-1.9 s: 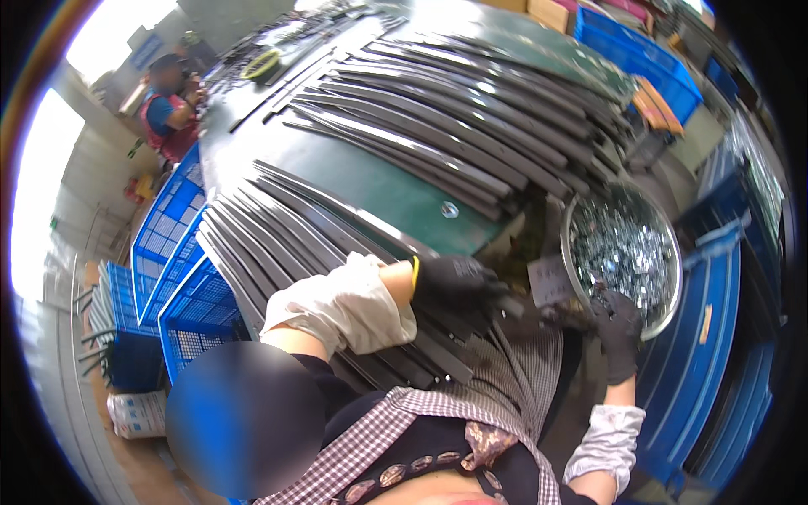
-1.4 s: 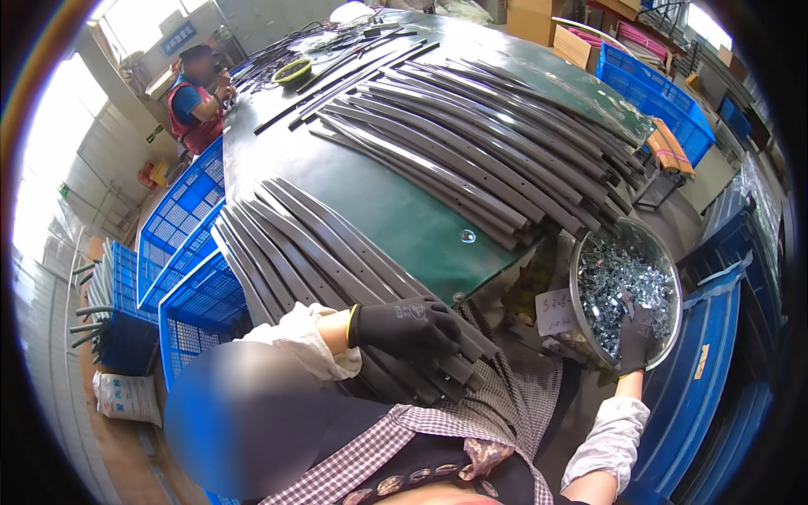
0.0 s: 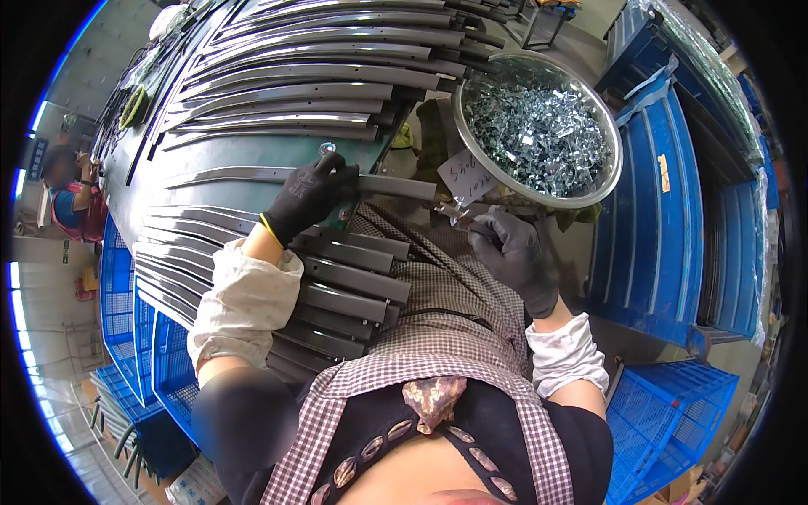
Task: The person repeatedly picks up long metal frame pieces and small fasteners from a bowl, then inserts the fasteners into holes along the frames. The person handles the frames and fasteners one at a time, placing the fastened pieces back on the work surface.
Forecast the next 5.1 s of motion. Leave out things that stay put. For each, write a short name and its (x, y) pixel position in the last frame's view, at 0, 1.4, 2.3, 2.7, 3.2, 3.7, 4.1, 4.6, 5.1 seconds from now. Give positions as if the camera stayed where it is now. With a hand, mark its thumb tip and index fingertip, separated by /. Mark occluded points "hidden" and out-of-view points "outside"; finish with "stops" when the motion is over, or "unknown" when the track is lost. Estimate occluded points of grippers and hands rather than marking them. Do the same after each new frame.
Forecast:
long curved metal strip: (297, 177) (280, 172) (313, 72) stops
long curved metal strip: hidden hidden hidden (262, 131) (295, 155) (302, 175) (311, 186) (304, 182) (304, 182)
small metal insertion tool: (460, 217) (502, 210) (491, 207) (490, 213) (483, 217) (491, 230) (461, 241) (414, 284) (430, 227)
small silver clip: (449, 210) (496, 206) (483, 209) (476, 210) (470, 216) (478, 228) (461, 225) (419, 249) (421, 240)
left hand: (350, 193)/(357, 173) (268, 184)/(278, 158) (238, 82)/(250, 61) (292, 140)/(294, 113) (325, 172)/(335, 155) (336, 190)/(343, 171) (348, 201)/(353, 187) (401, 274)/(408, 254) (399, 260)/(419, 243)
right hand: (475, 235)/(475, 226) (500, 225)/(500, 224) (491, 224)/(492, 226) (484, 230)/(484, 228) (479, 237)/(478, 232) (486, 248)/(485, 247) (472, 255)/(474, 246) (431, 274)/(431, 258) (427, 265)/(432, 251)

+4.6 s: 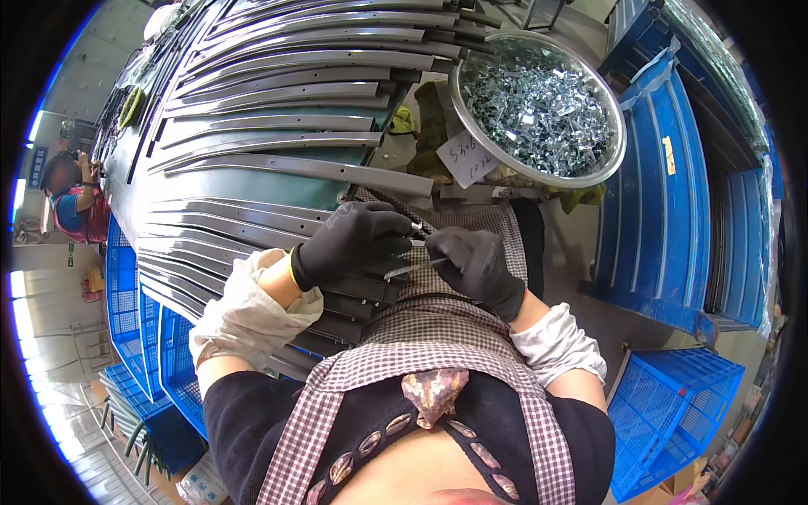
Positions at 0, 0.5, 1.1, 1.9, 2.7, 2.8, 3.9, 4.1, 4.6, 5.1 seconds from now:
long curved metal strip: (300, 167) (300, 167) (298, 167) (297, 167) (270, 253) (259, 252) (259, 252) hidden hidden hidden
long curved metal strip: (271, 143) (271, 143) (271, 143) (271, 143) (271, 143) (271, 143) (271, 143) (271, 143) (271, 143) (291, 157)
small metal insertion tool: (414, 266) (430, 208) (422, 188) (447, 203) (539, 125) (541, 126) (494, 166) (438, 181) (418, 213) (408, 188)
small silver clip: (418, 230) (421, 221) (403, 179) hidden hidden hidden hidden hidden hidden hidden
small silver clip: hidden hidden hidden hidden hidden hidden hidden (425, 225) (390, 207) (386, 183)
left hand: (400, 256)/(407, 235) (399, 242)/(418, 225) (386, 206)/(404, 179) (384, 200)/(400, 176) (363, 311)/(390, 271) (359, 296)/(382, 258) (406, 214)/(413, 180) (413, 240)/(414, 220) (394, 213)/(400, 200) (385, 202)/(398, 177)
right hand: (431, 255)/(431, 239) (427, 246)/(432, 233) (432, 203)/(433, 191) (460, 212)/(468, 212) (542, 142)/(551, 120) (544, 139)/(551, 121) (500, 171)/(492, 179) (436, 227)/(431, 214) (425, 234)/(430, 195) (419, 198)/(422, 188)

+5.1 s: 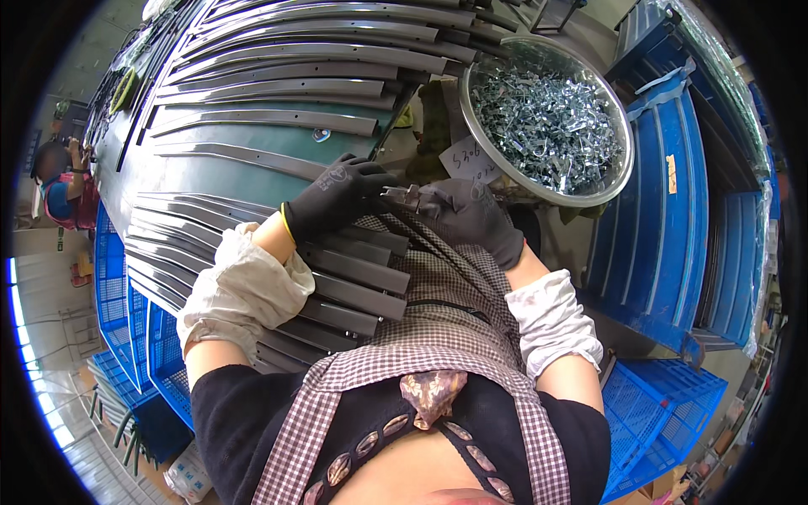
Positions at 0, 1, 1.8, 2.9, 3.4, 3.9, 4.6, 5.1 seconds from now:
long curved metal strip: (288, 165) (281, 173) (253, 196) stops
long curved metal strip: (265, 116) (265, 116) (265, 116) (293, 137) (297, 136) (293, 135) (297, 137) (308, 140)
small metal insertion tool: (409, 197) (441, 209) (561, 157) (567, 136) (566, 167) (446, 195) (448, 177) (430, 179)
small silver clip: hidden hidden hidden hidden hidden (445, 226) (433, 160) (412, 170)
left hand: (384, 209)/(399, 183) (383, 203)/(395, 182) (343, 177)/(338, 165) (361, 155)/(366, 131) (384, 173)/(390, 149) (429, 237)/(443, 213) (389, 172)/(405, 142) (399, 193)/(420, 168)
right hand: (420, 209)/(423, 197) (458, 219)/(466, 217) (557, 175)/(565, 155) (567, 149)/(569, 150) (562, 177)/(552, 181) (450, 233)/(441, 220) (446, 204)/(451, 178) (442, 194)/(438, 180)

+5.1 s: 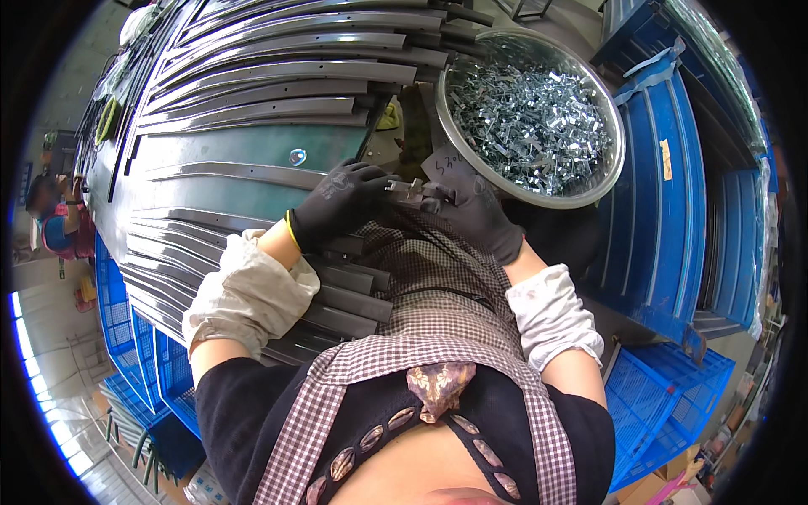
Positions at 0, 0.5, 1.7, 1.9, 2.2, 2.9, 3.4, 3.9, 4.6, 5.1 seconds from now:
long curved metal strip: (278, 174) (283, 178) (247, 208) stops
long curved metal strip: hidden (251, 124) (251, 124) (248, 123) (266, 145) (281, 174) (282, 175) (282, 175) (281, 180) (279, 182)
small metal insertion tool: (412, 192) (451, 210) (506, 122) (512, 121) (531, 114) (510, 169) (434, 212) (424, 220) (434, 195) (418, 194)
small silver clip: hidden hidden hidden hidden hidden hidden (421, 240) (425, 259) (416, 180) (399, 188)
left hand: (380, 210)/(399, 182) (377, 201)/(400, 174) (299, 171)/(297, 160) (298, 124)/(297, 95) (330, 163)/(333, 143) (373, 188)/(373, 167) (402, 263)/(418, 235) (394, 263)/(421, 242) (383, 211)/(398, 180) (384, 215)/(399, 190)
right hand: (424, 207)/(420, 191) (464, 218)/(469, 216) (504, 143)/(518, 126) (509, 143)/(523, 125) (519, 131)/(530, 124) (484, 192)/(486, 172) (428, 248)/(423, 239) (429, 272)/(417, 237) (451, 212)/(444, 182) (428, 212)/(427, 197)

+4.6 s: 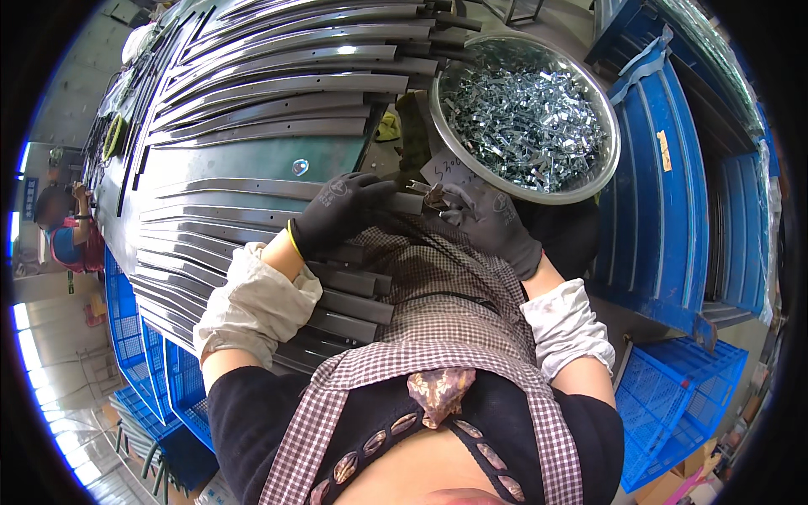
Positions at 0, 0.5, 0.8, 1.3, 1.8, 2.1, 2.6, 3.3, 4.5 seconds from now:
long curved metal strip: (284, 188) (282, 190) (284, 190) (282, 195) (278, 219) (263, 216) stops
long curved metal strip: (259, 130) (259, 130) (259, 130) (259, 130) (259, 130) (259, 130) (254, 147) (287, 183) (287, 187)
small metal insertion tool: (433, 198) (417, 199) (452, 206) (439, 213) (520, 149) (527, 132) (546, 123) (449, 227) (419, 203)
small silver clip: (415, 184) (399, 193) hidden hidden hidden hidden hidden hidden hidden
small silver clip: hidden hidden hidden hidden hidden hidden hidden (433, 216) (399, 199)
left hand: (384, 216)/(397, 185) (385, 220)/(398, 195) (382, 216)/(401, 186) (381, 215)/(400, 187) (390, 243)/(416, 207) (343, 270)/(359, 247) (320, 160)/(323, 138) (397, 236)/(401, 213) (387, 220)/(404, 192)
right hand: (451, 214)/(443, 185) (428, 215)/(427, 201) (467, 218)/(469, 212) (452, 221)/(461, 220) (518, 166)/(529, 155) (528, 143)/(538, 139) (541, 145)/(537, 142) (451, 242)/(446, 229) (432, 216)/(433, 199)

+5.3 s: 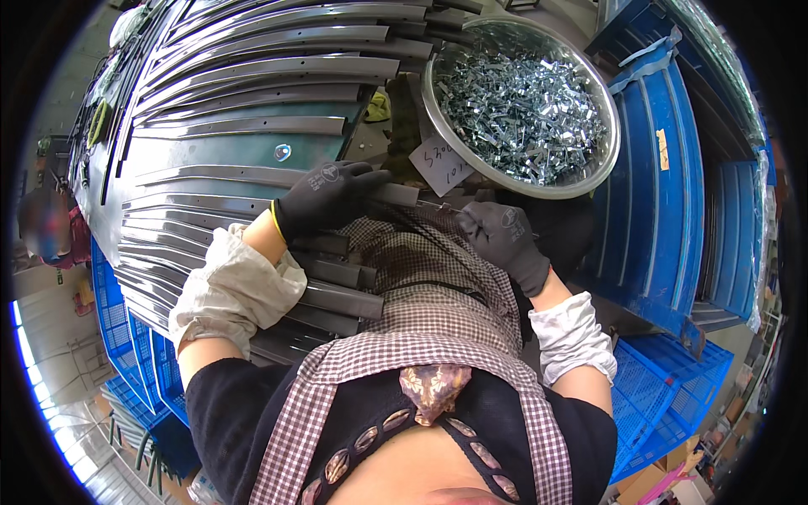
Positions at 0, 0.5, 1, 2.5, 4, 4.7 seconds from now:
long curved metal strip: (275, 177) (274, 180) (252, 207) (235, 203) hidden hidden
long curved metal strip: (240, 124) (240, 124) (240, 124) (240, 124) (275, 160) (278, 161)
small metal insertion tool: (444, 210) (435, 211) (510, 140) (428, 224) (414, 179) (453, 197)
small silver clip: hidden hidden hidden (409, 215) (391, 171) hidden
left hand: (365, 206)/(391, 173) (377, 210)/(392, 178) (354, 226)/(380, 192) (405, 239)/(414, 218) (385, 185)/(390, 169) (384, 184)/(396, 162)
right hand: (460, 216)/(468, 216) (448, 217)/(457, 215) (508, 155)/(521, 150) (422, 234)/(421, 211) (426, 190)/(421, 178) (468, 206)/(470, 201)

